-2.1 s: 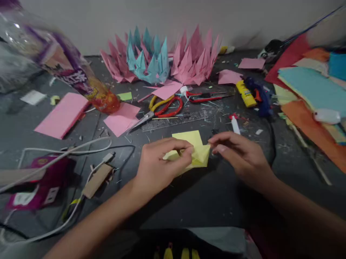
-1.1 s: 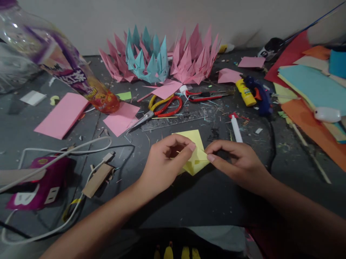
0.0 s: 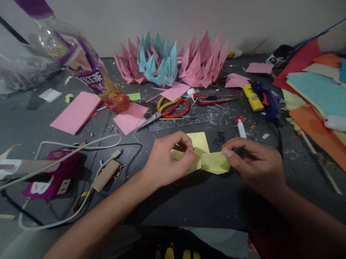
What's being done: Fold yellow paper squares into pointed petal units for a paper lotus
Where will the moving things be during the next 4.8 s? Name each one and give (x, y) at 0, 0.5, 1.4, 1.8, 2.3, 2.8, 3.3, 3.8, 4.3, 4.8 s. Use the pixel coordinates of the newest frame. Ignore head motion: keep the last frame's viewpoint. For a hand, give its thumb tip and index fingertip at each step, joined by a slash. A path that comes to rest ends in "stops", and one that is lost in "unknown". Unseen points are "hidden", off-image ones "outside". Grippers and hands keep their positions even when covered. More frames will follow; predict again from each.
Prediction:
yellow origami paper with creases: (204, 161) (211, 164) (205, 159) (198, 163) (203, 161) (210, 160) (202, 153) (206, 161) (207, 162) (209, 166)
left hand: (192, 151)/(195, 155) (209, 161)/(212, 166) (201, 153)/(204, 153) (204, 161)/(207, 165) (197, 151)/(199, 150) (208, 157)/(210, 161) (195, 145)/(196, 149) (201, 156)/(205, 160) (199, 158)/(202, 163) (209, 160)/(213, 165)
right hand: (225, 150)/(224, 157) (220, 157)/(218, 163) (214, 155)/(211, 161) (211, 160)/(208, 166) (221, 153)/(219, 162) (223, 153)/(223, 159) (218, 148)/(217, 151) (214, 156)/(212, 164) (216, 158)/(216, 168) (216, 157)/(213, 162)

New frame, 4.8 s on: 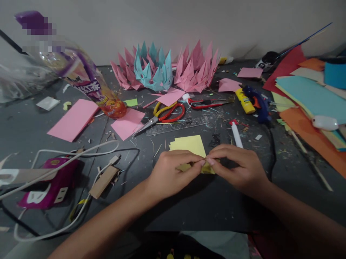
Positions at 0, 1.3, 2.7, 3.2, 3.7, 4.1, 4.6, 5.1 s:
yellow origami paper with creases: (204, 168) (194, 160) (199, 168) stops
left hand: (203, 163)/(208, 167) (191, 149)/(197, 146) (188, 160)/(192, 163) (189, 162)/(191, 165) (189, 162)/(188, 167) (188, 164)/(187, 166) (187, 165)/(184, 165) (194, 168)/(185, 169)
right hand: (210, 160)/(208, 165) (205, 161)/(206, 150) (203, 157)/(197, 161) (212, 158)/(199, 160) (208, 162)/(199, 162) stops

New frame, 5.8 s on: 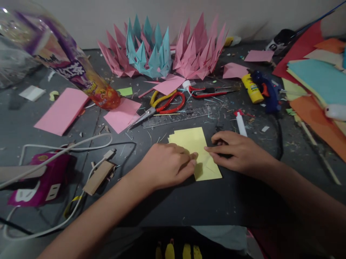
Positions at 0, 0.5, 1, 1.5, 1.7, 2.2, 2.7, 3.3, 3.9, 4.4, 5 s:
yellow origami paper with creases: (200, 162) (200, 161) (198, 148) (196, 144) (197, 144) (196, 143) (197, 142) (198, 143) (195, 141) (196, 142) (198, 143)
left hand: (195, 161)/(186, 164) (185, 159)/(191, 159) (196, 157)/(191, 159) (198, 162)/(194, 160) (198, 163)/(197, 158) (199, 163)/(198, 156) (200, 163)/(196, 157) (200, 165)/(197, 156) (202, 167)/(197, 157) (198, 169)/(194, 159) (196, 169)/(193, 160)
right hand: (210, 152)/(203, 153) (209, 153)/(205, 153) (208, 159)/(200, 157) (213, 149)/(203, 152) (207, 147)/(204, 151) (204, 142)/(204, 146) (205, 142)/(204, 146) (204, 142)/(205, 147) (205, 144)/(206, 146) (207, 144)/(209, 143) (208, 144)/(210, 145)

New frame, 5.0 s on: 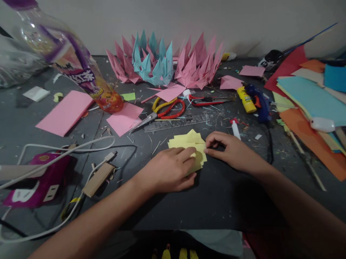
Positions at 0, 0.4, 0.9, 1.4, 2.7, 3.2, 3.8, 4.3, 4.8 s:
yellow origami paper with creases: (196, 148) (196, 149) (196, 151) (195, 152) (189, 157) (187, 156) (190, 151) (191, 158) (192, 158)
left hand: (194, 173)/(191, 165) (196, 174)/(193, 163) (195, 173)/(197, 160) (193, 171)/(191, 164) (186, 150)/(188, 146) (181, 145)/(191, 141) (199, 154)/(195, 143) (189, 161)/(192, 159) (188, 159)/(187, 159)
right hand: (206, 149)/(208, 151) (206, 149)/(208, 151) (203, 150)/(206, 151) (205, 149)/(207, 152) (197, 147)/(193, 138) (196, 156)/(191, 145) (199, 152)/(202, 140) (197, 154)/(188, 149) (196, 155)/(185, 149)

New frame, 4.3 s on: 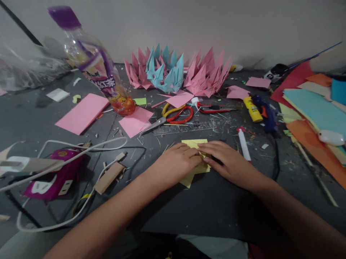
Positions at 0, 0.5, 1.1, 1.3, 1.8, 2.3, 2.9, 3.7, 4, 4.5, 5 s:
yellow origami paper with creases: (198, 163) (199, 163) (200, 158) (200, 158) (198, 160) (198, 159) (197, 159) (196, 154) (189, 154) stops
left hand: (197, 165)/(199, 163) (195, 163)/(194, 163) (201, 170)/(196, 163) (201, 169)/(196, 162) (199, 169)/(194, 164) (199, 169)/(194, 165) (197, 169)/(191, 165) (196, 168)/(196, 167) (198, 177)/(202, 172) stops
right hand: (205, 159)/(196, 154) (203, 160)/(192, 153) (204, 163)/(192, 153) (204, 163)/(192, 154) (203, 163)/(195, 158) (203, 162)/(195, 158) (205, 164)/(193, 158) (215, 160)/(207, 165) (218, 159)/(209, 166) (209, 155)/(209, 159) (209, 155)/(208, 159)

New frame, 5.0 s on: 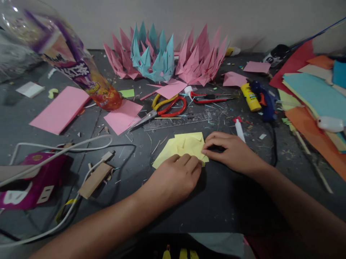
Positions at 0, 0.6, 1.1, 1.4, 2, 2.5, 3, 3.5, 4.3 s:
left hand: (193, 175)/(198, 168) (195, 175)/(198, 169) (198, 176)/(197, 170) (199, 176)/(198, 169) (201, 173)/(197, 167) (195, 172)/(198, 164) (196, 177)/(193, 174) (202, 179)/(200, 166) (204, 181)/(200, 167)

